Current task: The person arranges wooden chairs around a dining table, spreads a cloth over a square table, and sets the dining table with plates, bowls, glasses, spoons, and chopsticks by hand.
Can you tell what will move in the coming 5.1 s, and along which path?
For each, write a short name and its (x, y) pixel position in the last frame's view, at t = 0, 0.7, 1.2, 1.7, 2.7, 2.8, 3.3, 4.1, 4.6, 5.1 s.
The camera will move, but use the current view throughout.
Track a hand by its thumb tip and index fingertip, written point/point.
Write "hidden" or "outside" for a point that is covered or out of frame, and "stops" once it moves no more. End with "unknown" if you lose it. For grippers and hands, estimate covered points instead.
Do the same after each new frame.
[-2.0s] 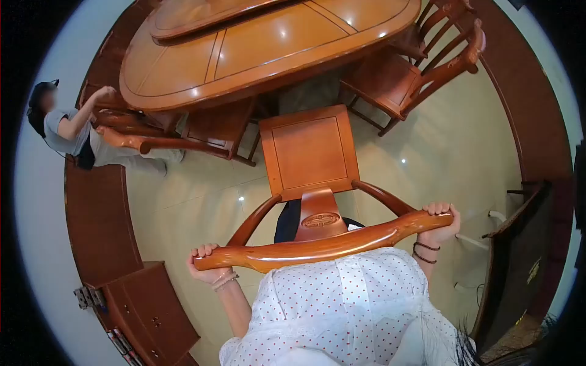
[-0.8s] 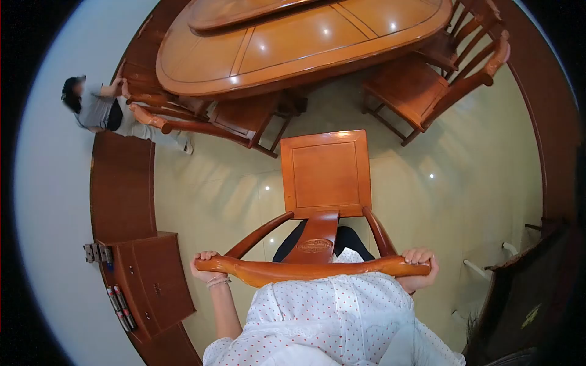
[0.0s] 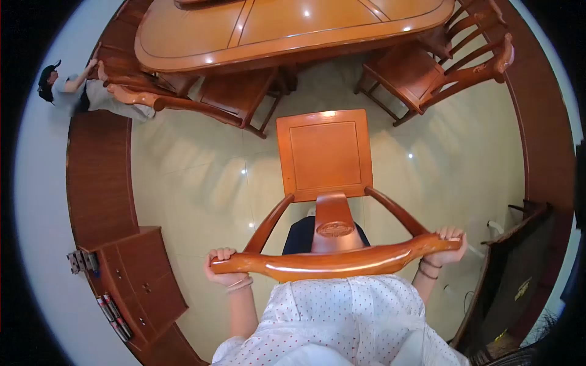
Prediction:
wooden high-backed chair: (417, 78) (417, 78) (417, 78) (417, 78) (446, 77) (448, 80) (473, 108) (484, 121) (488, 120) (463, 126)
left hand: (206, 257)/(215, 259) (204, 260)/(212, 255) (360, 268)/(352, 269) (420, 202)/(417, 209) (499, 84)/(501, 81) (506, 98)/(508, 96) (533, 157)/(534, 155) (532, 162)/(533, 159) (533, 160)/(533, 161) (525, 175)/(517, 167)
right hand: (467, 232)/(456, 236) (456, 253)/(446, 246) (490, 243)/(487, 236) (513, 151)/(507, 144) (510, 34)/(512, 38) (516, 44)/(517, 49) (540, 84)/(540, 89) (541, 91)/(542, 95) (541, 91)/(542, 95) (536, 94)/(535, 95)

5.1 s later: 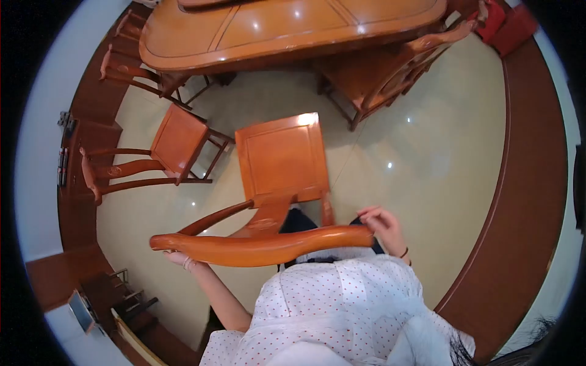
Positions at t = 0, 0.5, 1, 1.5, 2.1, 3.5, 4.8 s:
wooden high-backed chair: (281, 188) (278, 175) stops
wooden high-backed chair: (371, 81) (371, 81) (381, 73) (396, 86) (428, 119) (445, 131) (435, 139)
left hand: (165, 246)/(171, 233) (355, 216)/(344, 218) (375, 47)/(374, 40) (409, 62)/(426, 67) (485, 175)/(492, 179) (496, 176)/(501, 183) (470, 194)/(481, 196)
right hand: (369, 220)/(365, 219) (504, 188)/(502, 191) (484, 41)/(480, 39) (479, 31)/(482, 37) (523, 92)/(524, 97) (533, 112)/(533, 115) (527, 103)/(527, 108)

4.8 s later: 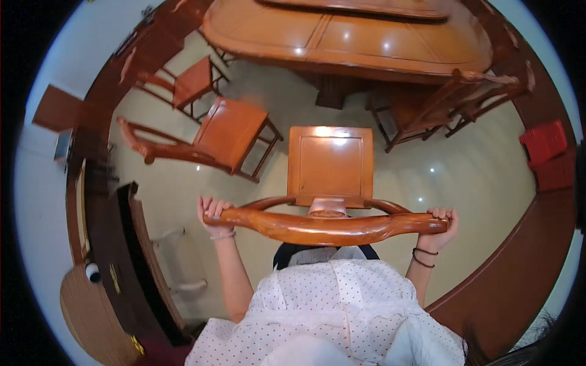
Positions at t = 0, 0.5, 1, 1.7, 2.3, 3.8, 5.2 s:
wooden high-backed chair: (330, 190) (326, 185) (324, 180) stops
wooden high-backed chair: (417, 110) (417, 110) (417, 110) (417, 110) (435, 113) (464, 163) (470, 172)
left hand: (198, 199)/(204, 210) (213, 205)/(217, 203) (417, 229)/(420, 234) (457, 97)/(444, 96) (454, 72)/(458, 68) (507, 210)/(510, 213) (503, 210)/(509, 212)
right hand: (456, 212)/(449, 219) (457, 215)/(447, 221) (450, 254)/(443, 247) (512, 155)/(506, 151) (515, 78)/(510, 76) (549, 170)/(549, 176) (547, 167)/(548, 173)

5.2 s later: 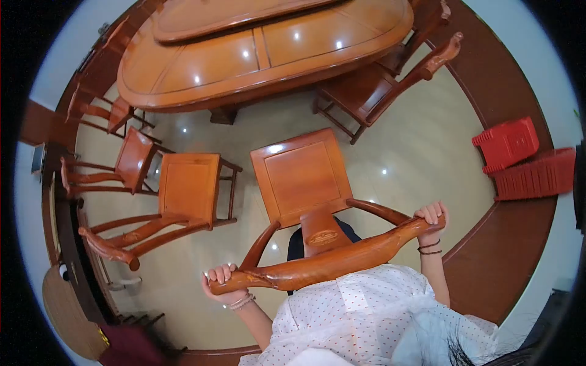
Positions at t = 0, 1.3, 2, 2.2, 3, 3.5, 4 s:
wooden high-backed chair: (371, 96) (371, 96) (382, 83) (383, 84) (412, 109) (429, 137) (428, 139)
left hand: (202, 275)/(215, 282) (443, 135)/(424, 133) (416, 60)/(410, 58) (421, 62)/(420, 61) (482, 137)/(486, 142) (495, 176)/(498, 182) (484, 176)/(487, 182)
right hand: (442, 201)/(441, 216) (477, 166)/(472, 163) (471, 46)/(467, 45) (457, 33)/(453, 33) (493, 77)/(493, 79) (509, 105)/(509, 107) (506, 101)/(506, 103)

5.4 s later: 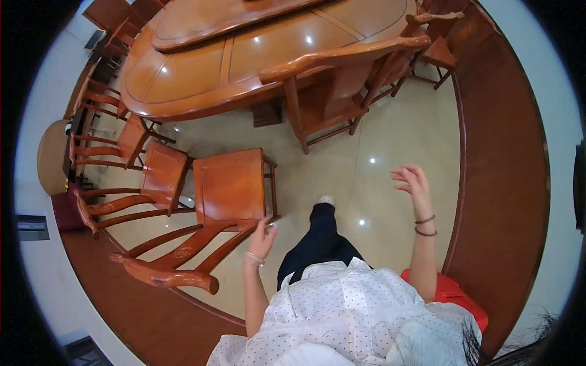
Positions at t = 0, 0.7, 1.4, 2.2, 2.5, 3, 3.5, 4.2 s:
wooden high-backed chair: (330, 101) (337, 123) (345, 137) (359, 166) (360, 173) stops
left hand: (276, 227)/(269, 219) (232, 74)/(249, 61) (269, 143)/(287, 152) (321, 249)/(338, 252) (332, 268)/(346, 269) (320, 277)/(337, 279) (311, 265)/(328, 270) (313, 271)/(320, 262)
right hand: (406, 170)/(402, 167) (438, 22)/(439, 25) (467, 88)/(470, 99) (493, 148)/(494, 159) (495, 149)/(495, 159) (491, 152)/(491, 163) (490, 144)/(489, 154) (471, 151)/(466, 160)

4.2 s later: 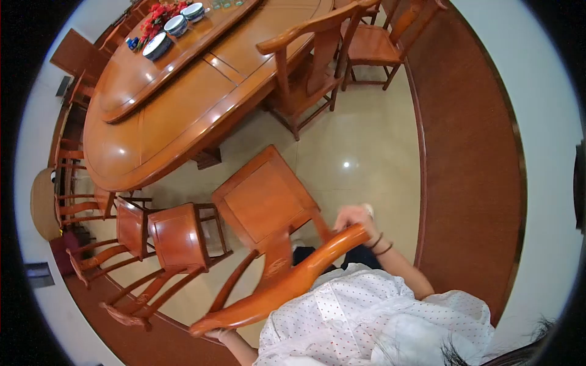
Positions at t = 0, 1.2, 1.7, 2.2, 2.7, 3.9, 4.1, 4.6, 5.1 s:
wooden high-backed chair: (272, 224) (272, 211) stops
wooden high-backed chair: (307, 84) (317, 50) (329, 55) (353, 70) (396, 101) (425, 137) (423, 137) (417, 137) (385, 160)
left hand: (200, 322)/(205, 317) (248, 45)/(250, 35) (275, 53)/(286, 53) (337, 94)/(347, 93) (404, 162)/(413, 158) (438, 222)/(443, 219) (436, 220)/(441, 216) (425, 215)/(432, 210) (381, 326)/(378, 318)
right hand: (343, 216)/(340, 226) outside outside/(395, 3) (427, 25)/(433, 32) (464, 55)/(469, 62) (485, 86)/(490, 94) (484, 85)/(489, 93) (481, 79)/(485, 88) (417, 184)/(416, 190)

